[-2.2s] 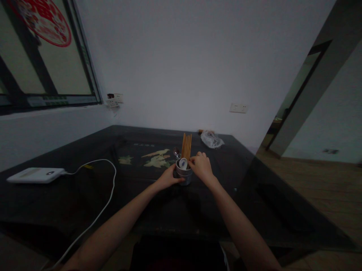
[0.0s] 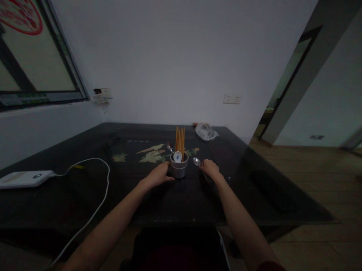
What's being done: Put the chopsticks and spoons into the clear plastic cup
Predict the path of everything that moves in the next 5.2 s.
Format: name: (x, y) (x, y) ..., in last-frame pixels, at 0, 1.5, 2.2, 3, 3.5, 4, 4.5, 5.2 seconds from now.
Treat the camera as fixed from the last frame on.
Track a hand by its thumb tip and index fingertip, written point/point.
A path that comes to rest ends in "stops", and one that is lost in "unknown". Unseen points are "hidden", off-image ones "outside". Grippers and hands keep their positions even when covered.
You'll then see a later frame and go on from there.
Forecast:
metal spoon: (200, 166) (188, 154) (182, 159) (176, 153) (172, 139) (182, 148) (181, 151) (181, 153)
right hand: (200, 168)/(202, 167) (188, 158)/(189, 158) (181, 165)/(182, 165) (193, 153)/(191, 153) (185, 174)/(184, 160) (180, 175)/(181, 160) (178, 173)/(181, 156) (177, 173)/(180, 157)

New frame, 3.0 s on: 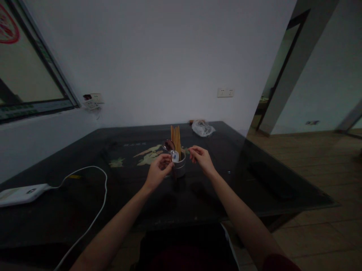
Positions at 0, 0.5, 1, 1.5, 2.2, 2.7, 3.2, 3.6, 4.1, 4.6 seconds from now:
metal spoon: (171, 153) (165, 140) (177, 147) (177, 150) (178, 153) (179, 152) (180, 152) (183, 152) stops
left hand: (173, 163)/(171, 159) (168, 143)/(165, 142) (177, 152)/(177, 150) (178, 153)/(177, 155) (178, 154)/(177, 157) (178, 152)/(177, 155) (177, 152)/(176, 155) (174, 149)/(173, 154) (159, 153)/(161, 157) (168, 160)/(171, 158)
right hand: (189, 151)/(187, 151) (184, 173)/(182, 159) (178, 174)/(178, 159) (176, 173)/(178, 156) (176, 173)/(178, 156) (176, 173)/(177, 155) (176, 172)/(178, 156) (176, 172)/(178, 156) (176, 174)/(178, 156) (175, 176)/(178, 157)

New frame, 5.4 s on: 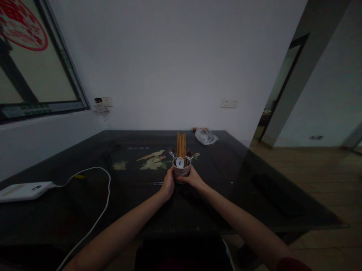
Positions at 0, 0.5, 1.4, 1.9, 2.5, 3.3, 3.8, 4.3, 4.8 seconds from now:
white ceramic soup spoon: (180, 163) (190, 160) (217, 157) (220, 157) stops
metal spoon: (189, 157) (199, 157) (226, 154) (229, 154) stops
clear plastic cup: (182, 171) (192, 169) (218, 166) (220, 166) stops
left hand: (174, 167)/(180, 165) (180, 166)/(184, 163) (188, 180)/(192, 178) stops
right hand: (177, 179)/(183, 163) (188, 176)/(192, 163) (215, 171)/(218, 160) (217, 171)/(220, 160) (217, 170)/(220, 159) (217, 170)/(220, 160) (218, 171)/(220, 160) (218, 171)/(220, 159) (228, 174)/(230, 167)

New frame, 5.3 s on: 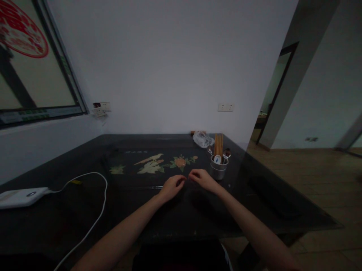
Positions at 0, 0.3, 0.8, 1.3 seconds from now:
right hand: (190, 176)/(190, 180) (188, 182)/(188, 187) (188, 185)/(188, 189) (189, 186)/(189, 189)

